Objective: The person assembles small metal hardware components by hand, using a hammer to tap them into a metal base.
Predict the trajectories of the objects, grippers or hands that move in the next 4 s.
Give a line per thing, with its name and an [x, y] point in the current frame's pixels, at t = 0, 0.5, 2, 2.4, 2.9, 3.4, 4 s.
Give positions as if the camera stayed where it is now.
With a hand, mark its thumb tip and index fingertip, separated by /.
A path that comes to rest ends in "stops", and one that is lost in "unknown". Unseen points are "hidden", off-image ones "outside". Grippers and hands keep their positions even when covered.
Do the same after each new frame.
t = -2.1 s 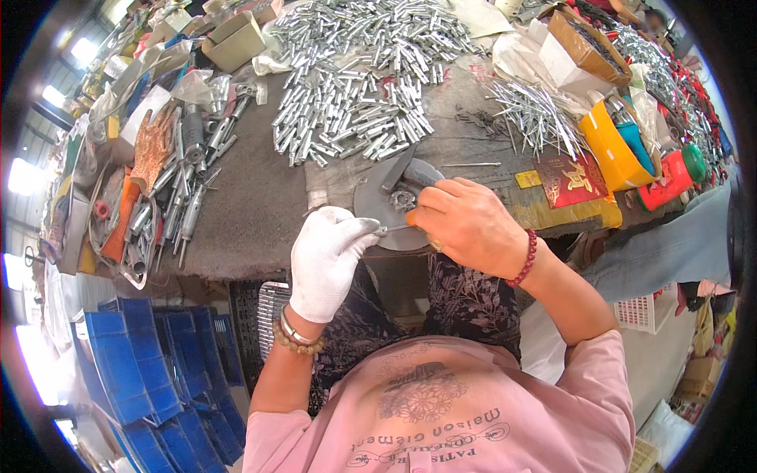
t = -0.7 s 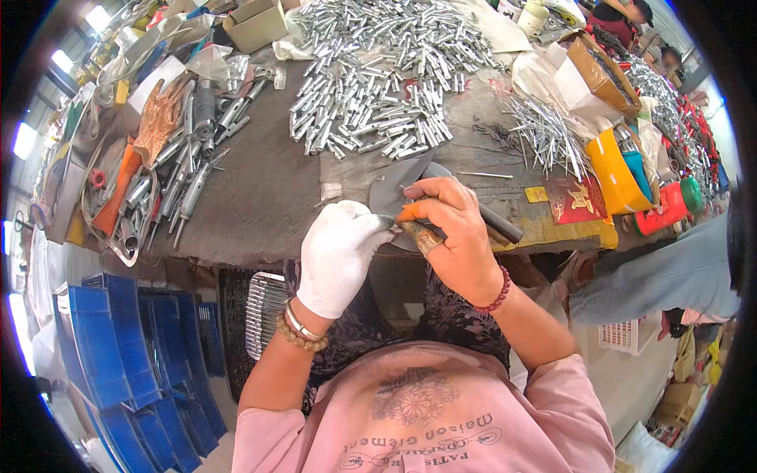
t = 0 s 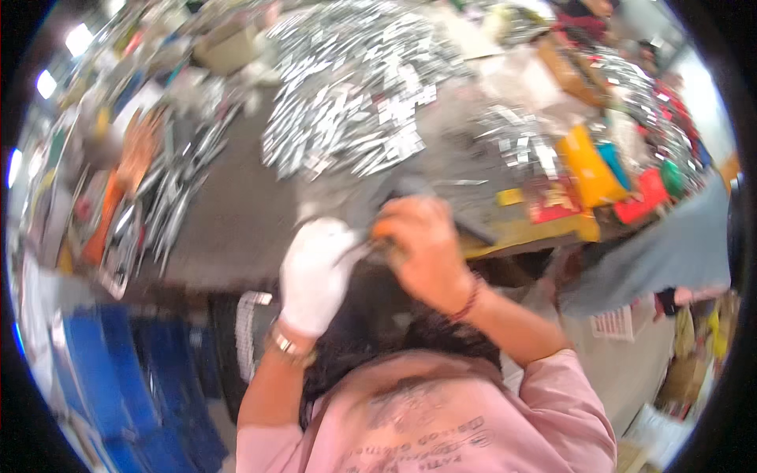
metal cylinder with attached rod: [364, 247] [338, 245] [363, 259] [350, 273] [250, 354] [255, 375] hidden
left hand: [361, 254]/[356, 243] [336, 252]/[334, 247] [339, 276]/[324, 245] [347, 285]/[321, 253] [259, 358]/[241, 354] [254, 375]/[240, 377] [183, 330]/[184, 324]
right hand: [393, 245]/[380, 234] [355, 265]/[352, 248] [394, 311]/[381, 291] [392, 325]/[372, 307] [389, 318]/[362, 299] [387, 321]/[363, 308] [371, 336]/[356, 323]

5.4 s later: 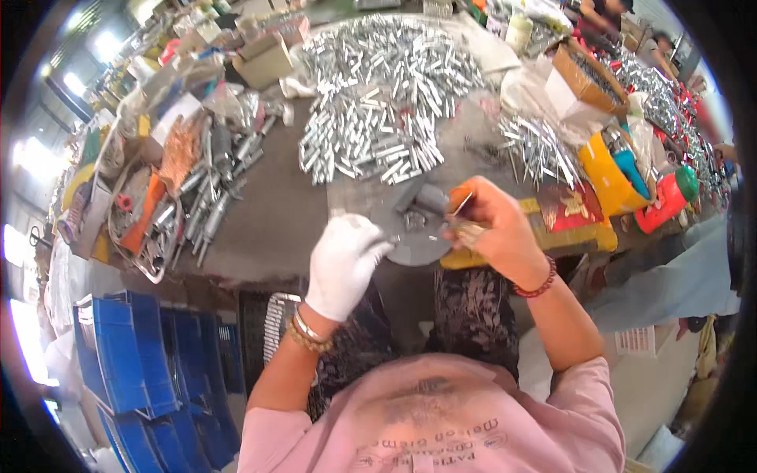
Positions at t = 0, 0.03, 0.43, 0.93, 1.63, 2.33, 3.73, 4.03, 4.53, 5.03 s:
dark-handled hammer: [438, 201] [438, 201] [438, 201] [438, 201] [438, 201] [438, 201] [438, 201] [433, 232] [435, 217] [447, 204]
thin metal rod: [455, 212] [447, 220] [415, 244] [412, 242] [425, 241] [420, 244] [423, 239] [420, 240] [422, 243] [419, 264]
right hand: [455, 225]/[450, 202] [444, 236]/[440, 214] [440, 253]/[431, 243] [436, 246]/[430, 243] [493, 183]/[491, 173] [454, 172]/[453, 165] [461, 229]/[448, 201] [467, 257]/[441, 225] [464, 242]/[440, 211] [442, 280]/[446, 263]

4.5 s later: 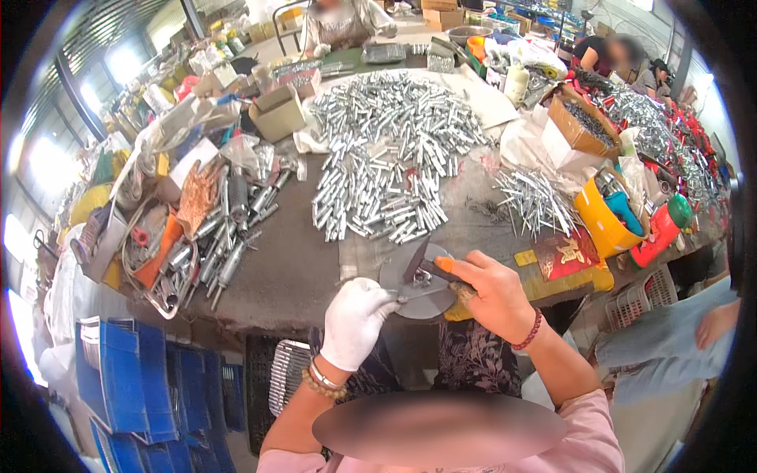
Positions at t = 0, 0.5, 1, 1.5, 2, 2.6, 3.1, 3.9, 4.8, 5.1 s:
dark-handled hammer: [438, 270] [448, 258] stops
short silver metal cylinder: [397, 299] [398, 301] [398, 306] [318, 343] [279, 408] hidden hidden hidden hidden hidden
thin metal rod: [426, 293] [423, 313] [415, 337] [343, 369] hidden hidden hidden hidden hidden hidden
short silver metal cylinder: hidden hidden hidden hidden hidden hidden hidden [322, 244] [387, 296] [398, 295]
left hand: [394, 307]/[394, 297] [392, 306]/[393, 285] [396, 323]/[374, 293] [328, 355]/[303, 337] [285, 405]/[272, 405] [247, 402]/[247, 400] [299, 278]/[291, 260] [331, 250]/[327, 230] [376, 305]/[381, 293] [392, 306]/[393, 293]
right hand: [465, 291]/[442, 263] [445, 327]/[448, 312] [428, 364]/[420, 344] [421, 372]/[400, 343] [414, 371]/[395, 354] [424, 368]/[404, 357] [412, 376]/[396, 357] [426, 370]/[412, 350] [543, 247]/[546, 237] [484, 287]/[481, 275]

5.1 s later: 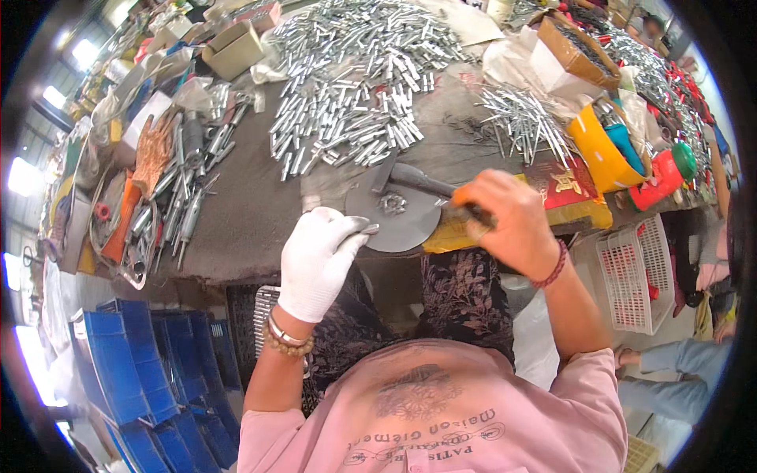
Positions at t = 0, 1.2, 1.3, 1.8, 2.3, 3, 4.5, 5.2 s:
thin metal rod: [447, 203] [407, 225] [407, 223] [409, 230] [388, 228] hidden hidden [406, 223]
left hand: [362, 243]/[362, 228] [362, 242]/[363, 232] [361, 241]/[361, 231] [368, 247]/[365, 237] [364, 240]/[362, 230] [366, 241]/[361, 232] [325, 223]/[322, 218] [363, 238]/[361, 229]
right hand: [468, 216]/[464, 203] [450, 154]/[441, 144] [456, 131]/[452, 124] [441, 137]/[445, 128] [397, 223]/[385, 216] [384, 237]/[383, 234] [346, 228]/[350, 223] [439, 198]/[424, 173]

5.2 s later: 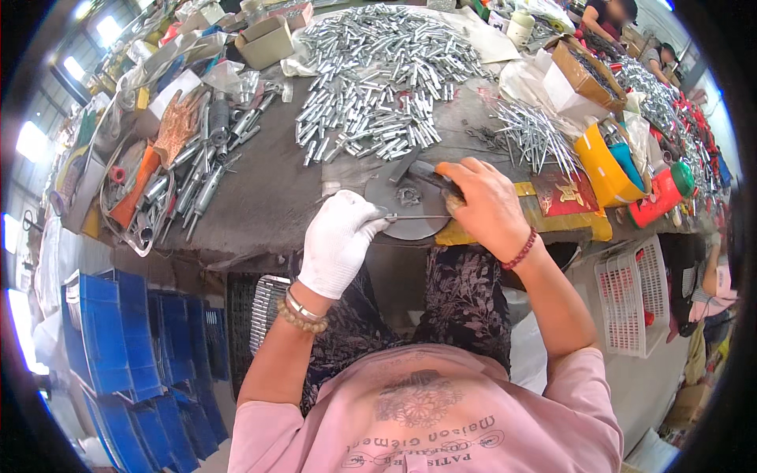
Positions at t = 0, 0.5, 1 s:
dark-handled hammer: [438, 180] [425, 210] [439, 184]
right hand: [454, 198]/[442, 172] [463, 241]/[428, 209] [457, 229]/[442, 207]

